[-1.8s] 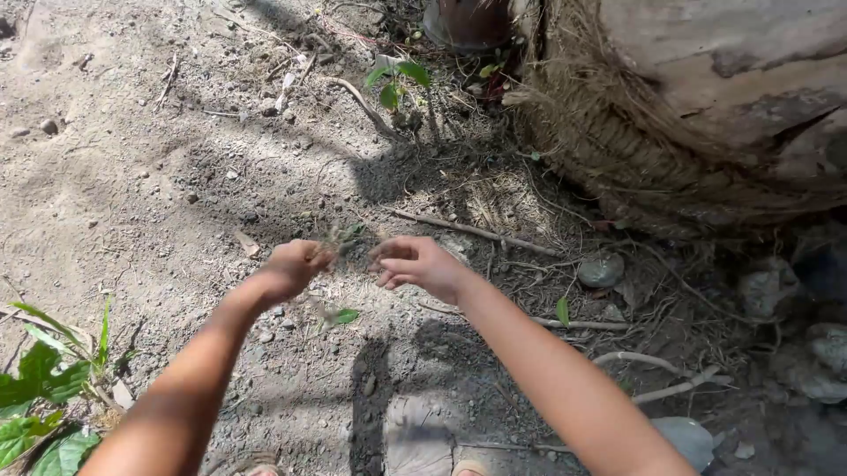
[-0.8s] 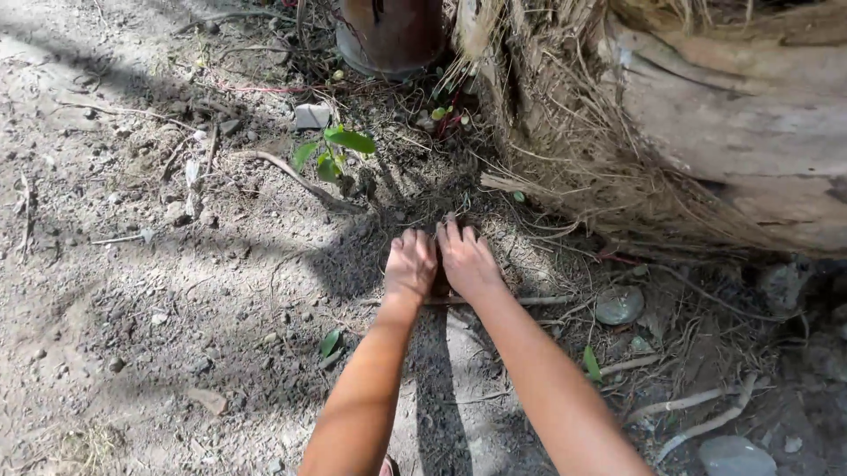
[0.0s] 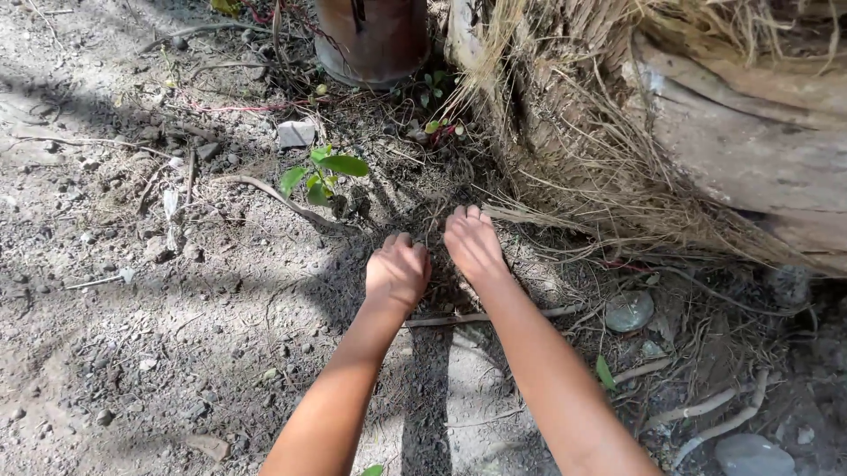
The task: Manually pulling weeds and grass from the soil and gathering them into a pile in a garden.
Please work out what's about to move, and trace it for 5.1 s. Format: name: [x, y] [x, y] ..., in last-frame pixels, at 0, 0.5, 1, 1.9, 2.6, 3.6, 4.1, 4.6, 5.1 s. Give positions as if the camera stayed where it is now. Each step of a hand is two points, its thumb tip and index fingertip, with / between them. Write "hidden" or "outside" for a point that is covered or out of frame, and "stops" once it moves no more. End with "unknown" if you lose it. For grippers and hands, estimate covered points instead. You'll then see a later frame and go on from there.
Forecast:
left hand: [425, 255]/[414, 259] [422, 231]/[437, 209] [451, 317]/[449, 316] [520, 436]/[495, 443] [423, 293]/[425, 290] [449, 306]/[437, 319] [333, 370]/[317, 365] [494, 356]/[493, 354] [540, 343]/[529, 345]
right hand: [460, 235]/[453, 219] [480, 288]/[455, 285] [489, 254]/[487, 245] [441, 263]/[448, 256] [460, 297]/[473, 298] [587, 328]/[579, 323] [560, 341]/[568, 330] [552, 370]/[546, 343] [566, 357]/[560, 354]

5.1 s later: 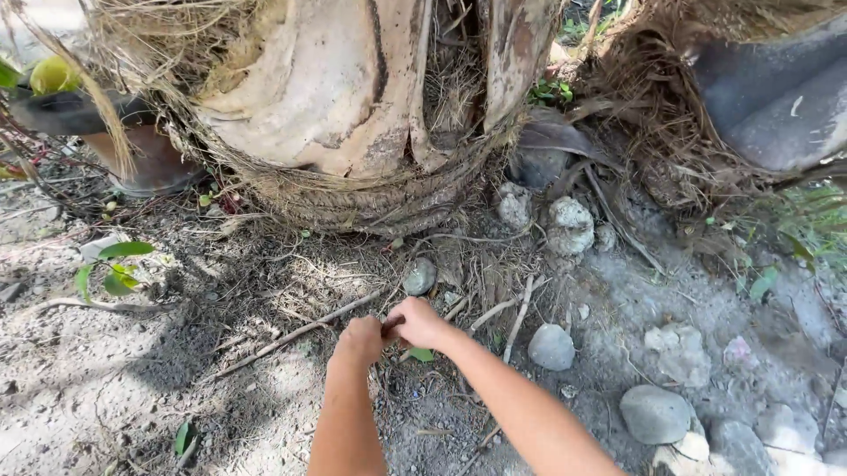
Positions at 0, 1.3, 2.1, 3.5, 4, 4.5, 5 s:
left hand: [379, 339]/[374, 346] [356, 333]/[333, 306] outside/[256, 461] outside outside outside outside
right hand: [390, 337]/[385, 337] [471, 280]/[474, 296] [392, 345]/[383, 339] outside outside outside outside

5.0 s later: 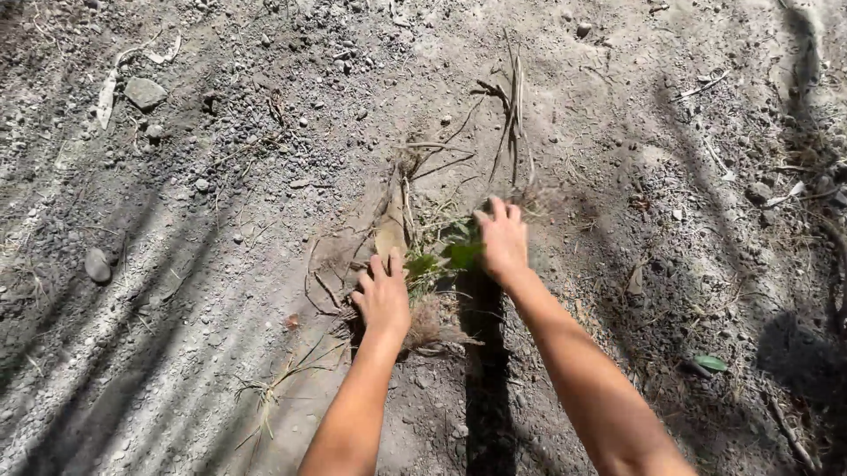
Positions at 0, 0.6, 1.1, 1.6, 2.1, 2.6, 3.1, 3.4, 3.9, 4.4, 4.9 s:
bundle of broad-leaved weeds and dry roots: [434, 264] [395, 277] hidden hidden hidden hidden outside stops
left hand: [400, 297]/[389, 250] [417, 311]/[407, 291] [418, 289]/[332, 198] unknown
right hand: [486, 236]/[481, 210] [395, 273]/[398, 244] unknown

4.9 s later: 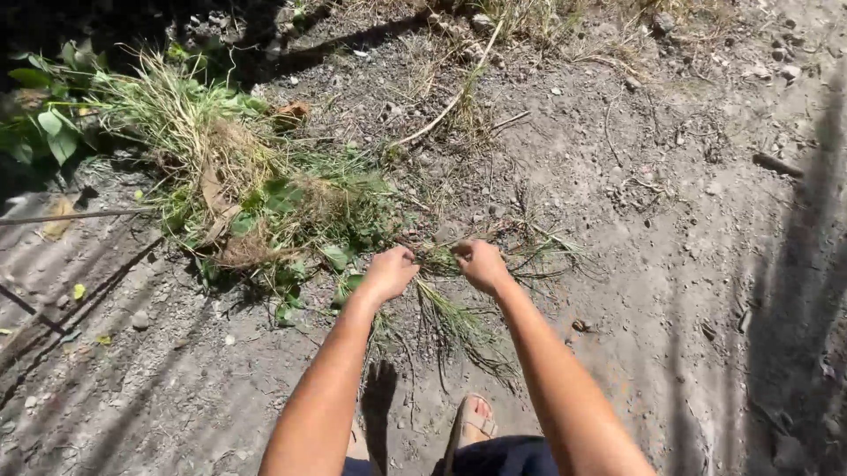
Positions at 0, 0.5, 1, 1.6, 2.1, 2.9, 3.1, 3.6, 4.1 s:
long green grass clump with roots: [453, 321] [453, 321] [453, 321] [469, 303] [443, 309] [449, 259] [439, 253] [390, 264] [380, 282]
small green leafy sprig: [347, 287] [347, 287] [356, 279] [346, 284] [337, 288] [362, 278] [362, 273] [344, 281] [344, 284]
left hand: [420, 273]/[414, 264] [354, 263]/[356, 265] [341, 285]/[343, 295] [371, 280]/[368, 286] [372, 282]/[373, 288] [359, 288]/[355, 290] [362, 280]/[358, 280] [380, 257]/[376, 255] [390, 258]/[385, 262]
right hand: [453, 264]/[449, 255] [377, 294]/[376, 293] [391, 303]/[394, 307] [439, 278]/[443, 275] [423, 289]/[423, 292] [430, 236]/[431, 230] [431, 243]/[431, 242] [391, 258]/[392, 260] [400, 272]/[386, 262]

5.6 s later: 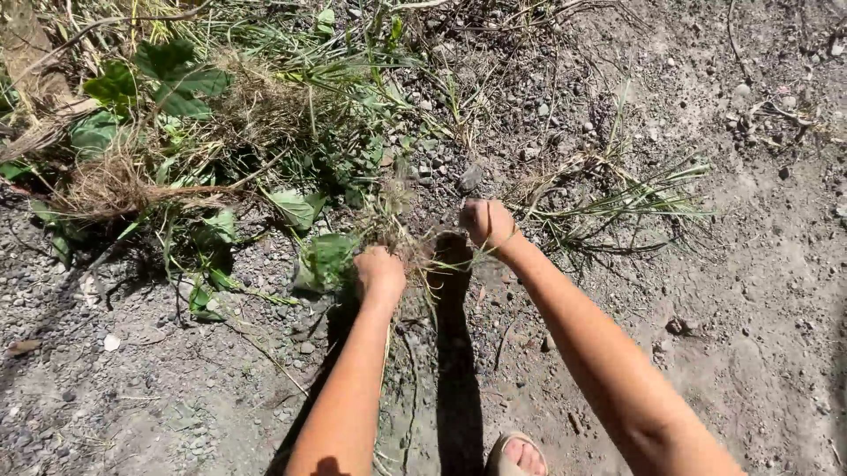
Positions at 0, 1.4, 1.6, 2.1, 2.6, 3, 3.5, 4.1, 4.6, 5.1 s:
long green grass clump with roots: [393, 258] [477, 212] [496, 209] [494, 233] [481, 250] [496, 246] [492, 250] [491, 255] [477, 254] [473, 249]
spreading grass clump with thin blades: [609, 205] [609, 205] [609, 205] [622, 180] [625, 185] [622, 177] [619, 182] [624, 162] [585, 198] [617, 188]
left hand: [395, 271]/[383, 264] [473, 211]/[460, 206] [488, 211]/[476, 203] [516, 214]/[524, 199] [492, 235]/[484, 232] [506, 239]/[505, 248] [494, 247]/[492, 249] [497, 255]/[493, 254] [481, 260]/[476, 251] [475, 263]/[468, 253]
right hand: [460, 237]/[463, 230] [512, 209]/[509, 210] [539, 178]/[536, 180] [600, 181]/[601, 176] [602, 188]/[598, 196] [601, 186]/[598, 194] [593, 185]/[590, 191] [591, 184]/[585, 162] [585, 192]/[585, 195] [614, 183]/[629, 164]

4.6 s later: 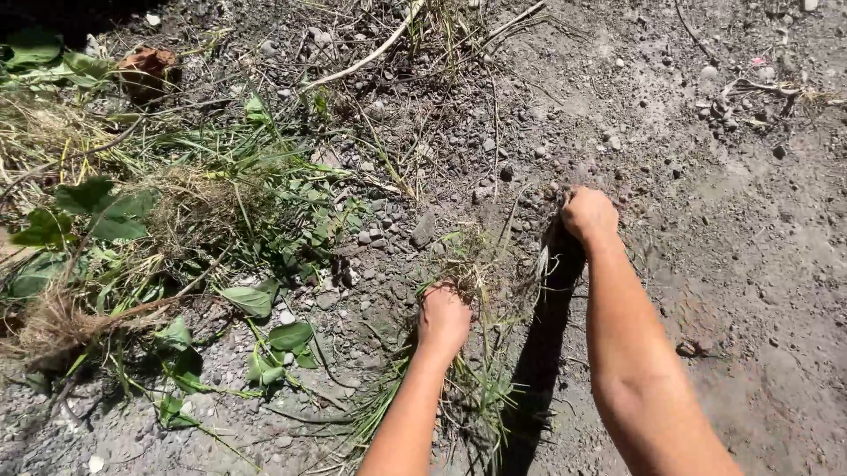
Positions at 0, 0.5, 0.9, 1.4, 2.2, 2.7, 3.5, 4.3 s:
long green grass clump with roots: [453, 311] [446, 308] [441, 318] [451, 322] [451, 271] [446, 286] [448, 284] [447, 297]
spreading grass clump with thin blades: [572, 218] [595, 209] [585, 220] [585, 220] [573, 214] [592, 204] [570, 215] [564, 188]
left hand: [456, 318]/[452, 307] [449, 323]/[442, 311] [443, 331]/[435, 311] [459, 337]/[447, 322] [454, 270]/[448, 273] [454, 290]/[442, 282] [453, 290]/[444, 285] [453, 308]/[442, 298]
right hand: [570, 212]/[572, 214] [592, 204]/[605, 180] [564, 298]/[554, 282] [514, 290]/[515, 292] [535, 223]/[526, 208] [575, 193]/[585, 182] [565, 203]/[564, 215] [572, 166]/[568, 173]

